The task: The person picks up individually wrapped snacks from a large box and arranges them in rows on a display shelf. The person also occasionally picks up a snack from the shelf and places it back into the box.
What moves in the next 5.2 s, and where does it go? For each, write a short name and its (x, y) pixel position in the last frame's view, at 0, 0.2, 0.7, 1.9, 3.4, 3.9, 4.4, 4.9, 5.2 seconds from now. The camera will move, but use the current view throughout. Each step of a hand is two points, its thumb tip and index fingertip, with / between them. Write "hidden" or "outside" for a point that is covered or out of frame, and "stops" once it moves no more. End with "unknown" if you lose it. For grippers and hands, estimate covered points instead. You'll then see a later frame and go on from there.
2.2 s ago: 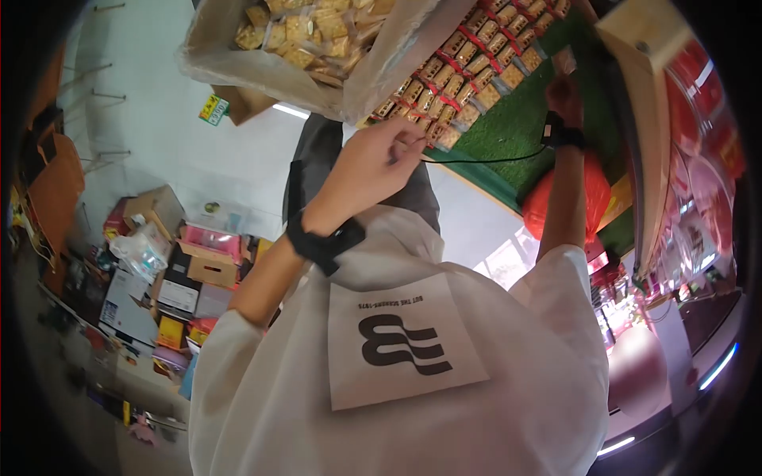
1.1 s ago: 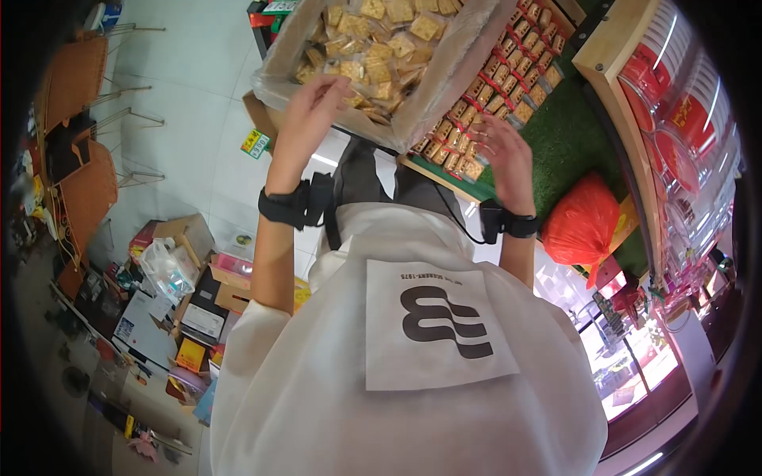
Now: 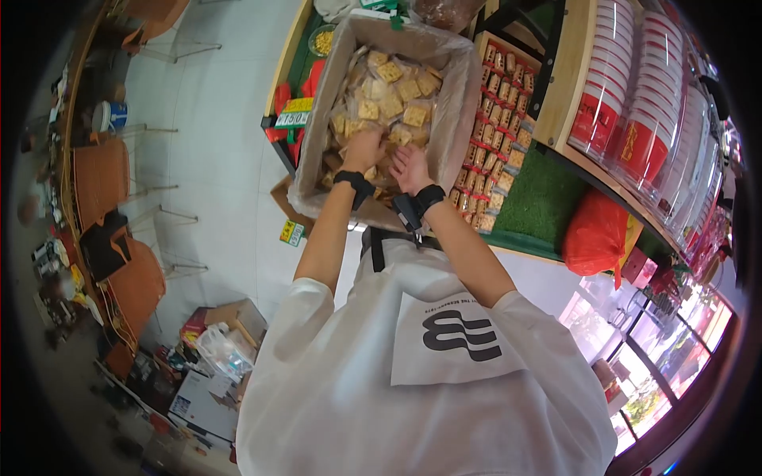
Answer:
wrapped square yellow cracker: hidden hidden hidden (532, 196) (554, 121) hidden hidden hidden hidden
left hand: (385, 141)/(385, 133) (387, 140)/(385, 134) (379, 152)/(381, 140) (520, 194)/(517, 193) (543, 117)/(539, 114) (529, 191)/(521, 186) (391, 163)/(397, 157) (315, 200)/(325, 190) (323, 208)/(336, 200)
right hand: (410, 142)/(399, 146) (411, 137)/(404, 147) (402, 134)/(394, 148) (538, 212)/(538, 205) (554, 130)/(556, 122) (551, 240)/(551, 228) (486, 241)/(474, 230) (431, 196)/(420, 192) (435, 197)/(422, 194)

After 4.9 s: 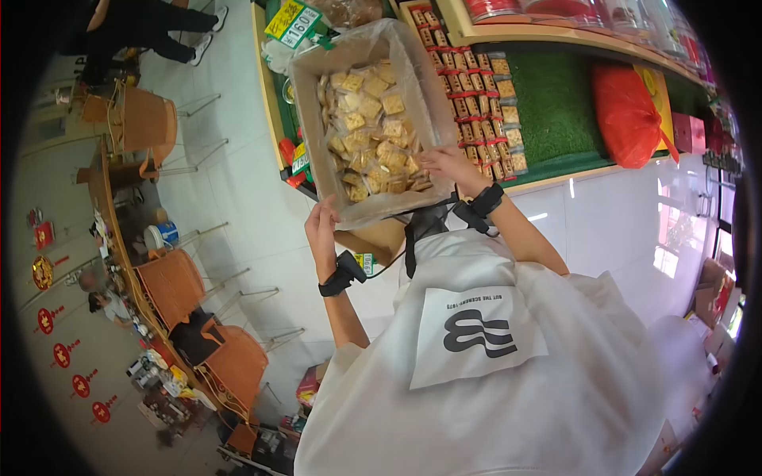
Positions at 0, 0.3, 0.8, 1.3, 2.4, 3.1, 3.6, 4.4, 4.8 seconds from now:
wrapped square yellow cracker: hidden hidden hidden hidden hidden (377, 105) (380, 107) (523, 118) (564, 102)
left hand: (327, 204)/(335, 195) (342, 211)/(352, 201) (351, 209)/(363, 199) (338, 201)/(348, 191) (358, 89)/(370, 91) (376, 110)/(372, 111) (376, 119)/(371, 99) (513, 124)/(513, 127) (546, 105)/(544, 105)
right hand: (427, 154)/(420, 158) (430, 153)/(421, 158) (446, 207)/(451, 209) (450, 202)/(448, 207) (377, 72)/(377, 83) (388, 90)/(385, 101) (384, 106)/(379, 99) (539, 123)/(535, 119) (570, 112)/(568, 108)

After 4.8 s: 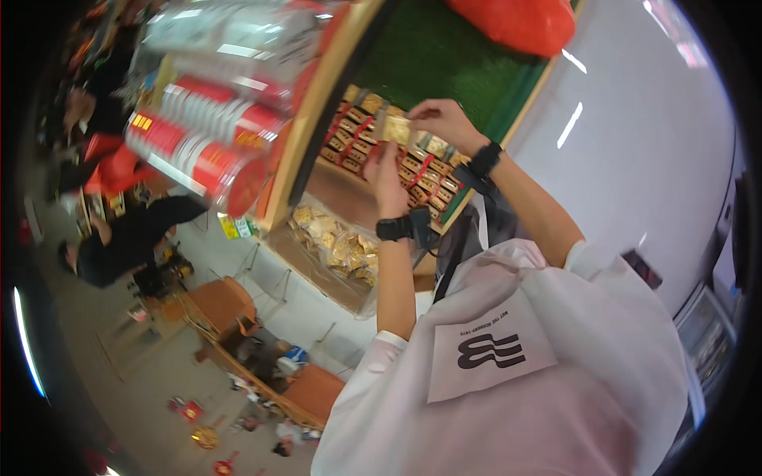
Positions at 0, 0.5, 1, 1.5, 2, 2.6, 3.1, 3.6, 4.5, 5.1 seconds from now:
wrapped square yellow cracker: (395, 129) (367, 82) (323, 73) (340, 69) hidden hidden hidden hidden hidden hidden
left hand: (392, 143)/(392, 143) (352, 97)/(350, 96) (309, 88)/(311, 93) (315, 85)/(313, 87) (406, 169)/(406, 164) (310, 288)/(314, 279) (324, 282)/(327, 277) (338, 268)/(345, 263) (349, 263)/(369, 265) (353, 258)/(370, 257)
right hand: (413, 124)/(411, 118) (378, 78)/(371, 78) (333, 81)/(331, 75) (355, 61)/(348, 60) (524, 131)/(511, 119) (328, 288)/(325, 284) (325, 266)/(333, 266) (349, 240)/(357, 241) (360, 254)/(369, 254) (366, 255)/(368, 251)

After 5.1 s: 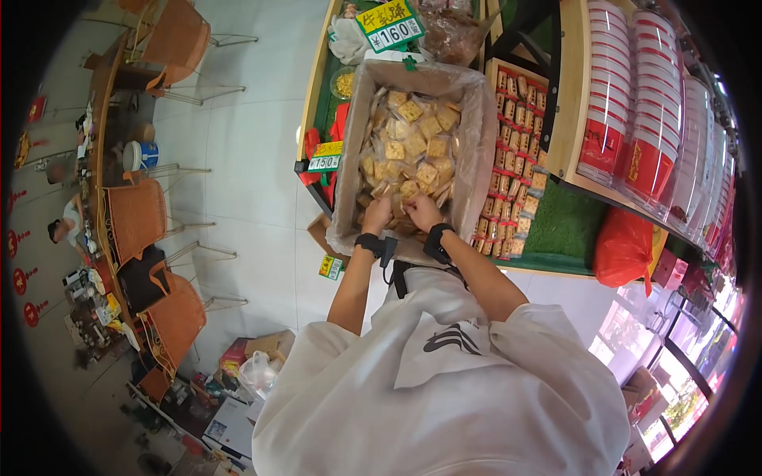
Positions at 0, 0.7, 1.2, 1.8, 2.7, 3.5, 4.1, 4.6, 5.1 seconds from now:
wrapped square yellow cracker: (399, 207) (400, 212) (533, 250) (579, 275) (539, 240) (532, 247) stops
left hand: (388, 191)/(390, 204) (389, 210)/(390, 201) (518, 251)/(519, 247) (573, 278)/(570, 272) (534, 246)/(534, 249) (528, 244)/(525, 249) (515, 256)/(520, 247) (402, 243)/(411, 234) (373, 195)/(385, 201)
right hand: (406, 207)/(408, 205) (421, 215)/(421, 205) (541, 268)/(538, 258) (585, 283)/(587, 275) (548, 246)/(546, 240) (542, 252)/(538, 248) (556, 248)/(543, 244) (485, 240)/(469, 241) (430, 199)/(423, 202)

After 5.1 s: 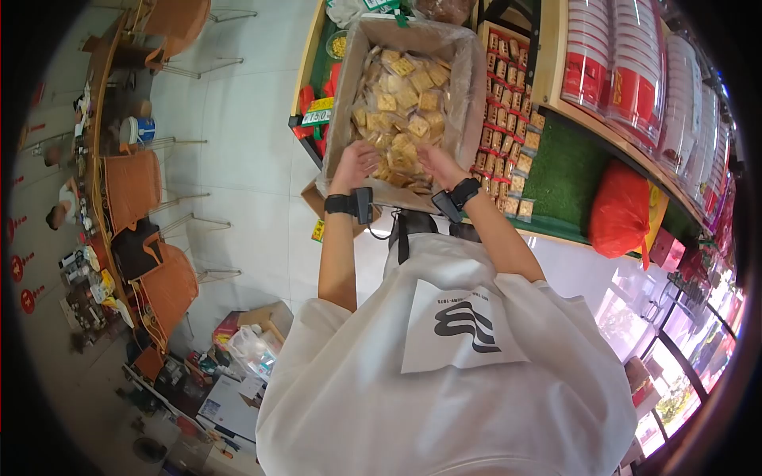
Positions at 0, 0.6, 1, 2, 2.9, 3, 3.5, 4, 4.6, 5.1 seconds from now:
wrapped square yellow cracker: hidden hidden hidden (400, 142) (542, 168) (551, 179) (556, 200) (536, 196) (530, 190) (530, 190)
left hand: (364, 139)/(375, 148) (393, 130)/(396, 137) (394, 137)/(394, 143) (390, 141)/(384, 136) (541, 177)/(539, 179) (550, 185)/(550, 192) (560, 194)/(558, 197) (543, 189)/(538, 187) (571, 208)/(570, 206) (622, 328)/(620, 324)
right hand: (421, 144)/(414, 150) (404, 137)/(405, 133) (405, 146)/(416, 148) (410, 138)/(414, 138) (555, 168)/(564, 167) (564, 178)/(568, 179) (568, 203)/(565, 199) (545, 197)/(544, 194) (550, 205)/(547, 199) (474, 283)/(462, 262)

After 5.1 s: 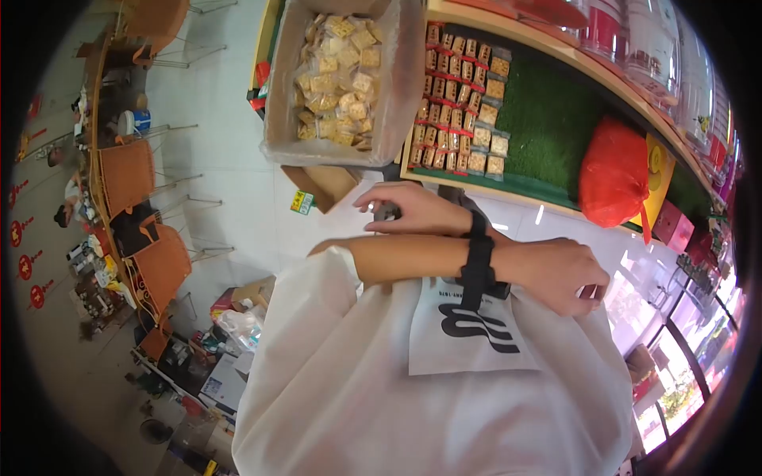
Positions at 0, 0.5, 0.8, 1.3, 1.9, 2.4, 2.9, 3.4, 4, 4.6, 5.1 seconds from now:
wrapped square yellow cracker: hidden hidden hidden hidden hidden (363, 80) (420, 88) (515, 133) (508, 124) stops
left hand: (589, 305)/(589, 299) (508, 283)/(507, 283) (460, 267)/(467, 265) (320, 68)/(341, 71) (377, 83)/(370, 79) (350, 89)/(349, 88) (403, 99)/(401, 95) (501, 137)/(500, 134) (508, 133)/(501, 128) (496, 132)/(494, 134) (349, 98)/(359, 95)
right hand: (373, 229)/(360, 205) (305, 233)/(295, 215) (292, 227)/(281, 206) (380, 99)/(371, 96) (369, 93)/(359, 105) (370, 93)/(375, 91) (433, 106)/(438, 100) (518, 150)/(518, 146) (516, 135)/(516, 132) (534, 148)/(529, 145) (496, 154)/(488, 148)

